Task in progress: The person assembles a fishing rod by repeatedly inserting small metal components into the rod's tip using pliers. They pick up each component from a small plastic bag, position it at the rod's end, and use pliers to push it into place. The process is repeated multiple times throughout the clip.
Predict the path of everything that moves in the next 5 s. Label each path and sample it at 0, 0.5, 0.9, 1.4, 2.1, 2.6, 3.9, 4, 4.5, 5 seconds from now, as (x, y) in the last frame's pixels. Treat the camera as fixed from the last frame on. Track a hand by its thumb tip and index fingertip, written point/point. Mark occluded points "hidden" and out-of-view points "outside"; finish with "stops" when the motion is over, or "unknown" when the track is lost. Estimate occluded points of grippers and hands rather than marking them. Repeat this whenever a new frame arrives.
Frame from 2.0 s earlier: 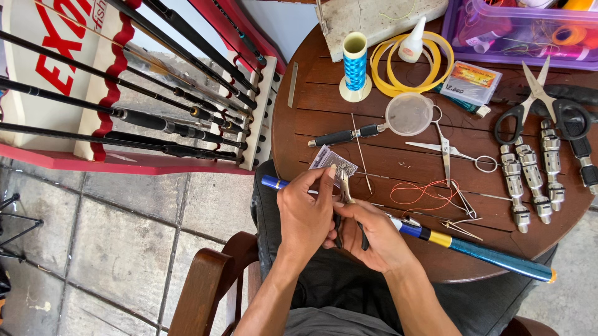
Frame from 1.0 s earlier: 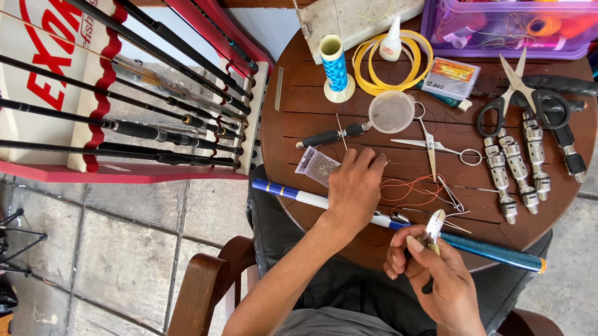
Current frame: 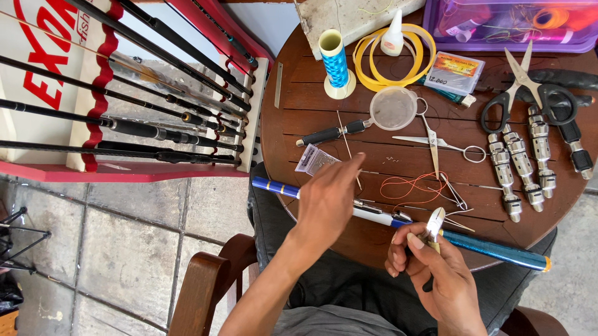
pliers with yellow and black handles: (433, 235) (423, 237) (418, 236) (417, 234) (416, 233) (415, 234) (380, 236) (381, 234) (381, 225) (389, 209)
tiny metal hook: hidden hidden hidden hidden hidden (324, 167) (339, 211) (338, 212) (332, 208) (339, 213)
left hand: (344, 178)/(360, 154) (323, 175)/(323, 163) (328, 169)/(326, 157) (330, 170)/(329, 153) (324, 171)/(324, 157) (320, 175)/(322, 161) (334, 218)/(323, 202) (335, 220)/(322, 200) (325, 231)/(316, 204) (328, 226)/(318, 207)
right hand: (414, 239)/(397, 242) (405, 241)/(388, 245) (402, 238)/(385, 243) (398, 238)/(384, 241) (399, 236)/(385, 240) (397, 236)/(381, 241) (350, 219)/(351, 213) (346, 217)/(349, 210) (341, 214)/(349, 205) (351, 216)/(366, 201)

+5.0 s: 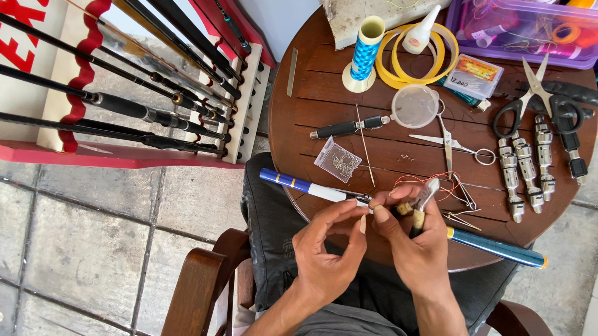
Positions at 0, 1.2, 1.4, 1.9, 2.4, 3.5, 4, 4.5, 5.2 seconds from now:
pliers with yellow and black handles: (419, 206) (383, 232) (383, 230) (379, 229) (379, 229) (381, 230) (382, 229) (377, 223) (358, 203)
tiny metal hook: (369, 209) (372, 207) (368, 204) (366, 205) (366, 204) (366, 206) (365, 204) (367, 195) hidden
left hand: (362, 222)/(353, 202) (365, 215)/(349, 192) (362, 214)/(345, 190) (363, 215)/(346, 188) (363, 215)/(347, 188) (363, 216)/(349, 189) (359, 212)/(349, 192) (365, 202)/(355, 183) (354, 180)/(355, 183)
right hand: (378, 212)/(393, 198) (364, 226)/(354, 225) (366, 224)/(357, 224) (362, 225)/(353, 216) (362, 225)/(353, 216) (369, 225)/(366, 233) (369, 225)/(367, 230) (351, 223)/(339, 211) (330, 215)/(357, 223)

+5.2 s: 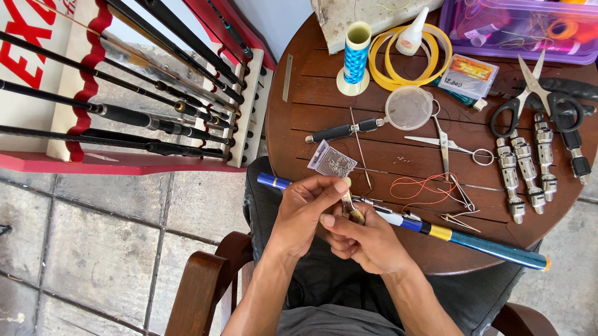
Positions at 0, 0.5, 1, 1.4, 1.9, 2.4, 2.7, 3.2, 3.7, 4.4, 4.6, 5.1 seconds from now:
pliers with yellow and black handles: (351, 207) (349, 204) (347, 202) (348, 194) (345, 188) (375, 199) (454, 242) (460, 245) (455, 242) (451, 239) stops
left hand: (345, 185)/(347, 188) (347, 181)/(345, 179) (345, 178)/(343, 175) (340, 168)/(343, 168) (332, 169)/(339, 170) (346, 175)/(346, 166) (389, 170)/(392, 163) (374, 175)/(392, 158) (373, 175)/(394, 152) (381, 164)/(398, 144) (379, 160)/(396, 134) (373, 173)/(394, 145)
right hand: (323, 220)/(350, 228) (318, 217)/(338, 225) (319, 210)/(332, 218) (325, 201)/(330, 207) (328, 195)/(328, 206) (363, 209)/(341, 209) (438, 244)/(408, 238) (444, 247)/(415, 241) (439, 242)/(412, 238) (436, 239)/(409, 237) stops

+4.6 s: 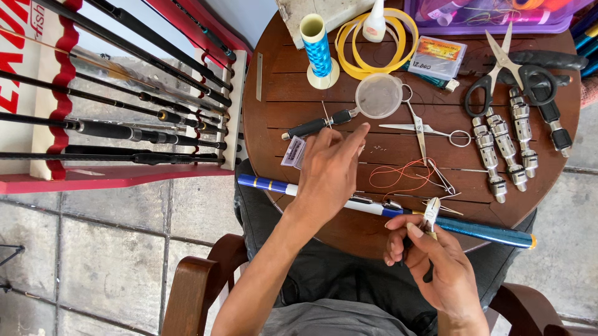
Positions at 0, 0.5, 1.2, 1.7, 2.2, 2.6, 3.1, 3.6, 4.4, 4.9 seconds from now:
pliers with yellow and black handles: (429, 224) (427, 226) (422, 225) (420, 224) (418, 225) (415, 225) (414, 226) (411, 226) (392, 231) (346, 226)
small plastic bag of metal components: (295, 154) (295, 154) (295, 154) (308, 157) stops
tiny metal hook: hidden hidden hidden hidden hidden hidden hidden (316, 165) (328, 180) (326, 204)
left hand: (354, 152)/(366, 125) (352, 165)/(368, 135) (310, 172)/(309, 155) (307, 171)/(312, 145) (314, 171)/(310, 154) (311, 172)/(309, 156) (311, 173)/(310, 157) (310, 174)/(311, 159) (322, 186)/(319, 173) (319, 214)/(313, 192)
right hand: (414, 227)/(390, 226) (413, 228)/(389, 228) (409, 228)/(386, 227) (407, 227)/(383, 227) (405, 227)/(380, 228) (401, 228)/(378, 230) (401, 229)/(377, 230) (398, 229)/(375, 231) (370, 232)/(355, 231) (328, 220)/(326, 220)

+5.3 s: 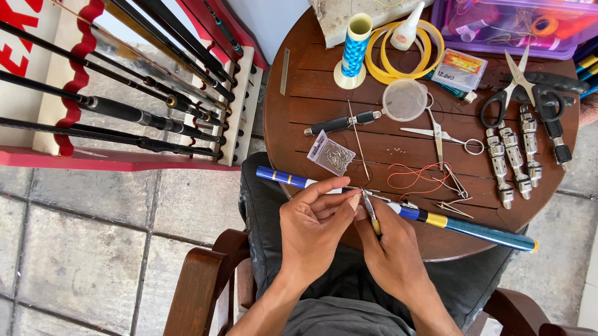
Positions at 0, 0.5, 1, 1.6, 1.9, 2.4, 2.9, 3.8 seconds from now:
pliers with yellow and black handles: (372, 217) (376, 222) (379, 226) (382, 228) stops
tiny metal hook: (362, 192) (364, 196) (367, 198) (369, 200) stops
left hand: (356, 200)/(350, 181) (358, 206)/(349, 189) (361, 207)/(352, 191) (363, 210)/(355, 192) (364, 210)/(355, 192) (368, 215)/(358, 197) stops
right hand: (358, 212)/(358, 221) (360, 217)/(357, 229) (366, 222)/(367, 238) (367, 224)/(365, 237) (367, 223)/(363, 233) (365, 225)/(359, 229) (366, 225)/(360, 231) (370, 224)/(364, 233)

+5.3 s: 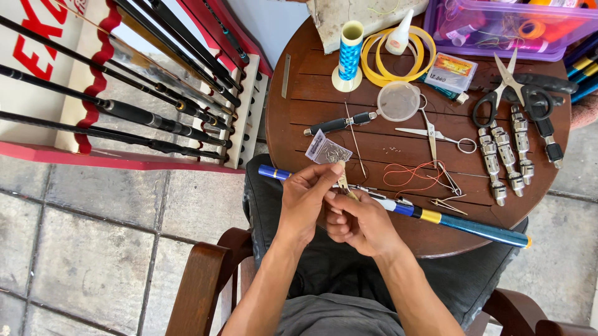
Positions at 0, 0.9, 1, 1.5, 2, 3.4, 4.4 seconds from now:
pliers with yellow and black handles: (345, 187) (344, 181) (344, 181) (345, 180) (342, 176) (344, 179) (359, 195)
left hand: (342, 167)/(341, 164) (342, 159)/(340, 160) (341, 159)/(340, 161) (341, 158)/(340, 159) (336, 156)/(337, 157) (337, 156)/(335, 151) (340, 157)/(343, 158)
right hand: (327, 192)/(340, 209) (319, 189)/(333, 195) (319, 189)/(333, 194) (318, 188)/(333, 193) (323, 180)/(335, 194) (328, 182)/(332, 195) (349, 205)/(343, 217)

